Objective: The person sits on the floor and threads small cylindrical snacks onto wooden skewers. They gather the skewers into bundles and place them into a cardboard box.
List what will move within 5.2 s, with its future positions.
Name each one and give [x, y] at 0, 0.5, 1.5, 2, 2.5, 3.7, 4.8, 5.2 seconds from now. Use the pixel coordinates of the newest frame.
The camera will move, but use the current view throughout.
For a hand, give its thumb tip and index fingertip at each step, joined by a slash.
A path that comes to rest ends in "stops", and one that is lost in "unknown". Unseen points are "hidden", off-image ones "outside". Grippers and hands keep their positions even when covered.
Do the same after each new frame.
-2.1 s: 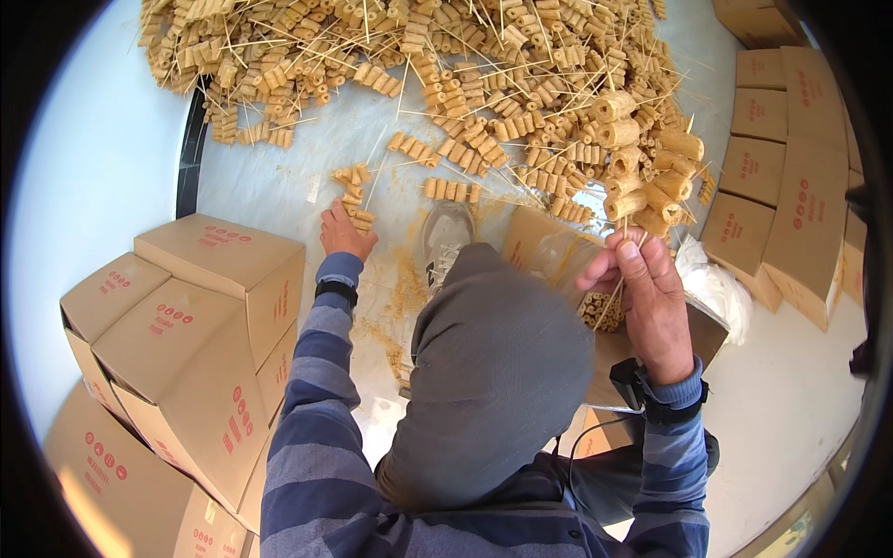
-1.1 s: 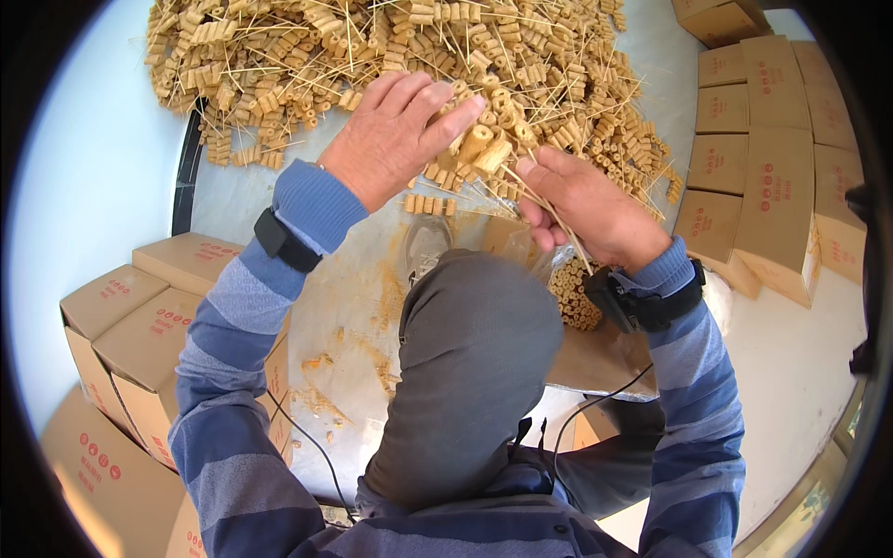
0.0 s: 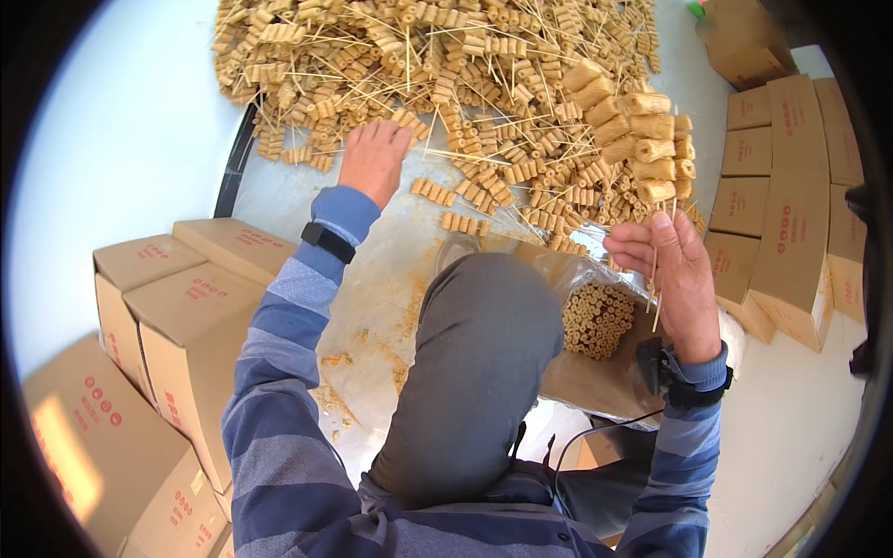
bundle of snack skewers: [639, 137] [696, 324] [658, 453] [667, 451] [660, 457] [637, 456] [616, 475] [609, 467]
left hand: [395, 151]/[410, 134] [611, 344]/[652, 318] [646, 432]/[675, 382] [598, 415]/[643, 362] [611, 475]/[656, 412] [595, 465]/[642, 412] [598, 504]/[646, 414] [584, 483]/[632, 400]
right hand: [663, 210]/[644, 227] [679, 394]/[653, 399] [624, 489]/[604, 488] [638, 476]/[617, 473] [632, 483]/[612, 479] [611, 490]/[585, 476] [603, 502]/[560, 489] [590, 510]/[551, 487]

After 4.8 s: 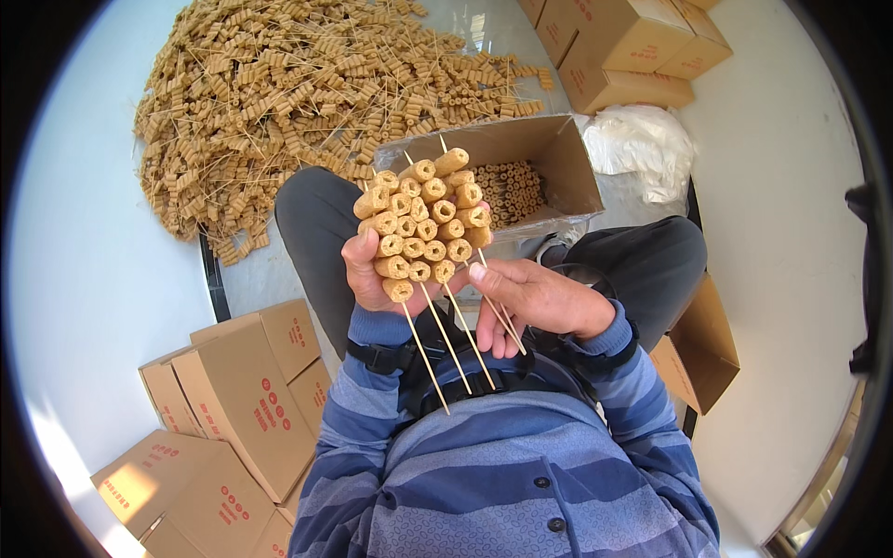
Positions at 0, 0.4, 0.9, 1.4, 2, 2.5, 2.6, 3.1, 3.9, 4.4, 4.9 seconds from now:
bundle of snack skewers: [423, 220] [420, 222] [393, 227] [424, 191] [426, 135] [427, 196] [427, 202] [432, 215] [437, 196] [407, 179] [407, 179]
left hand: [362, 226]/[434, 174] [357, 226]/[421, 177] [366, 232]/[390, 180] [415, 212]/[427, 161] [303, 144]/[294, 112] [227, 164]/[248, 146] [231, 159]/[246, 149] [249, 150]/[235, 155] [281, 213]/[279, 211] [394, 196]/[397, 179] [360, 189]/[361, 189]

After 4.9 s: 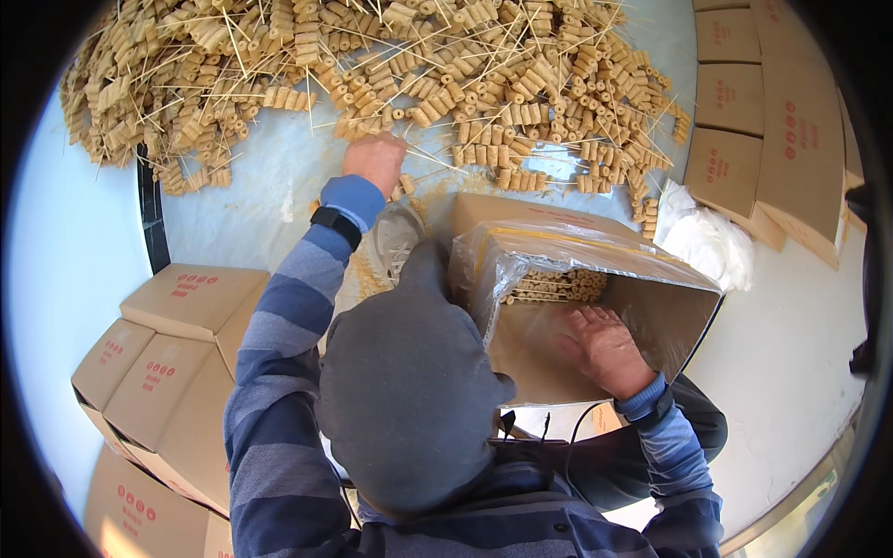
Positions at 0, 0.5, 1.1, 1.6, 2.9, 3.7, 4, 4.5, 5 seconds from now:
bundle of snack skewers: [374, 139] [353, 145] [431, 86] [494, 54] [496, 38] [642, 13] [689, 34] [778, 77] [745, 417]
left hand: [391, 154]/[392, 152] [398, 157]/[400, 153] [421, 117]/[423, 95] [400, 155]/[381, 148] [479, 197]/[485, 178] [404, 197]/[401, 174] [392, 183]/[391, 160] [422, 219]/[582, 192] [623, 483]/[682, 471]
right hand: [562, 341]/[563, 313] [543, 226]/[531, 172] [486, 135]/[493, 128] [575, 121]/[581, 126] [503, 107]/[463, 115] [644, 65]/[615, 90] [683, 129]/[649, 150] [719, 288]/[652, 275] [678, 463]/[660, 461]

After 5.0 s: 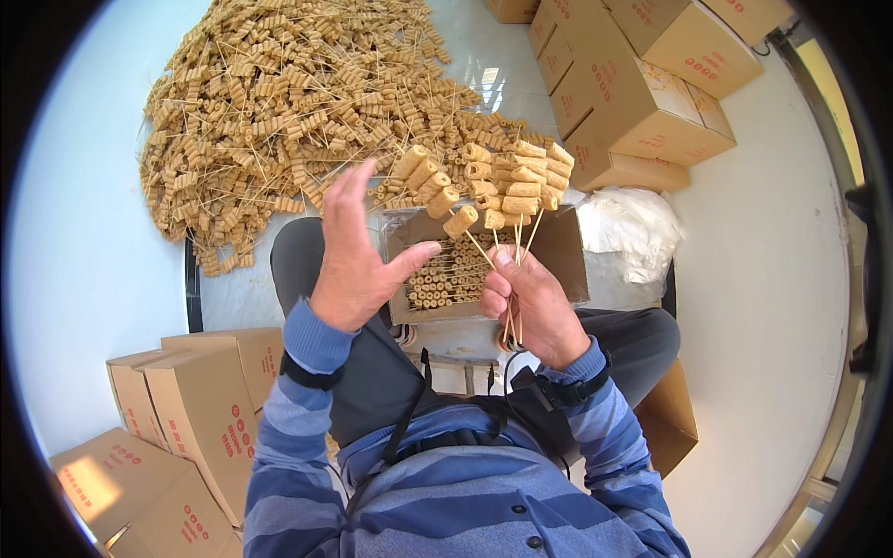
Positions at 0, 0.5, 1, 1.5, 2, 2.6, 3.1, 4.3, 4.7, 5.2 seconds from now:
bundle of snack skewers: [500, 181] [471, 218] [460, 245] [455, 260] [437, 262] [429, 283] [414, 284] [401, 284] [403, 283] [412, 259]
left hand: [426, 241]/[395, 176] [428, 267]/[425, 228] [386, 266]/[405, 231] [401, 277]/[428, 243] [376, 280]/[405, 235] [378, 291]/[425, 248] [367, 286]/[414, 242] [350, 294]/[413, 234] [378, 303]/[413, 239] [403, 297]/[427, 232]
right hand: [500, 247]/[492, 259] [486, 300]/[478, 309] [482, 322]/[464, 335] [473, 331]/[454, 337] [480, 321]/[467, 334] [464, 352]/[450, 373] [476, 335]/[444, 336] [468, 359]/[446, 376] [449, 343]/[486, 247] [401, 327]/[449, 232]

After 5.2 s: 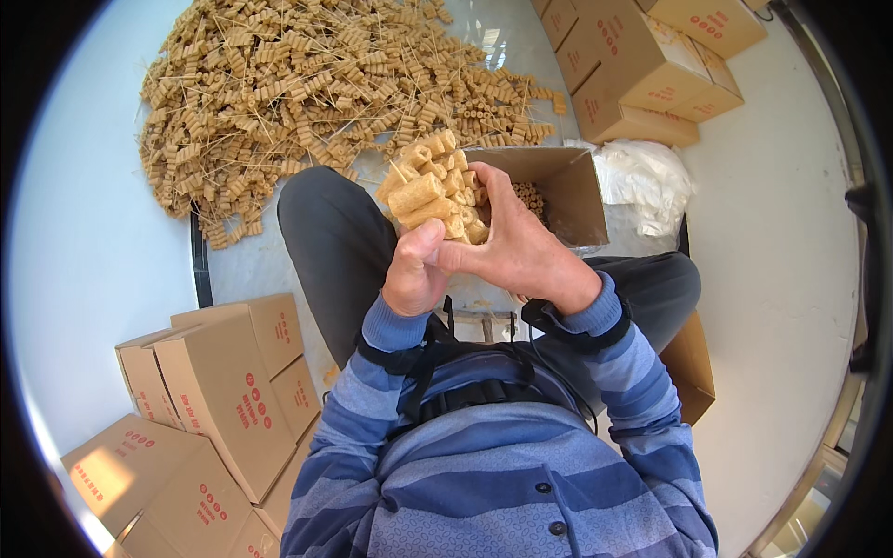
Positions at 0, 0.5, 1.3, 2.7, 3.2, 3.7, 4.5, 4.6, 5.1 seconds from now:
bundle of snack skewers: [435, 188] [489, 151] [464, 202] [440, 214] [440, 218] [439, 216] [430, 222] stops
left hand: [430, 223]/[449, 163] [411, 141]/[407, 107] [448, 255]/[440, 249] [444, 263]/[441, 251] [448, 262]/[443, 251] [450, 255]/[446, 245] stops
right hand: [428, 255]/[470, 165] [484, 203]/[522, 127] [484, 219]/[478, 176] [460, 210]/[450, 182] [461, 216]/[452, 186] [459, 215]/[451, 189] [449, 224]/[436, 199] [448, 221]/[434, 196] [456, 226]/[441, 205]

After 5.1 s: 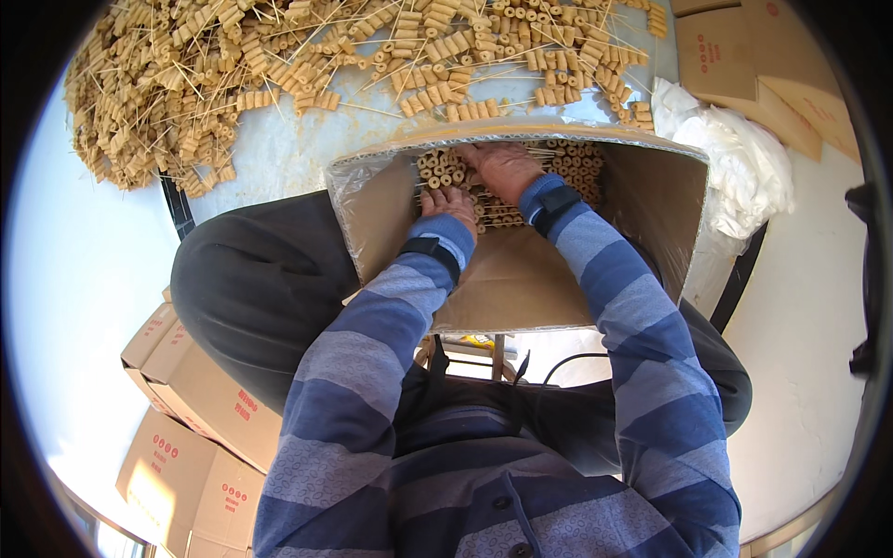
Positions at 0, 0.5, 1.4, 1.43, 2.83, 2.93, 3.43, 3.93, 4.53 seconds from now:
left hand: [460, 214]/[458, 191] [454, 218]/[453, 187] [443, 189]/[440, 165] [441, 187]/[440, 165] [415, 185]/[425, 200] [419, 184]/[429, 201] [423, 183]/[429, 187] [421, 183]/[415, 183] [424, 168]/[405, 153]
right hand: [477, 181]/[458, 146] [488, 171]/[459, 145] [483, 173]/[459, 141] [484, 170]/[459, 141] [491, 168]/[493, 169] [494, 165]/[495, 168] [490, 163]/[489, 162] [478, 175]/[477, 178] [504, 159]/[499, 154]

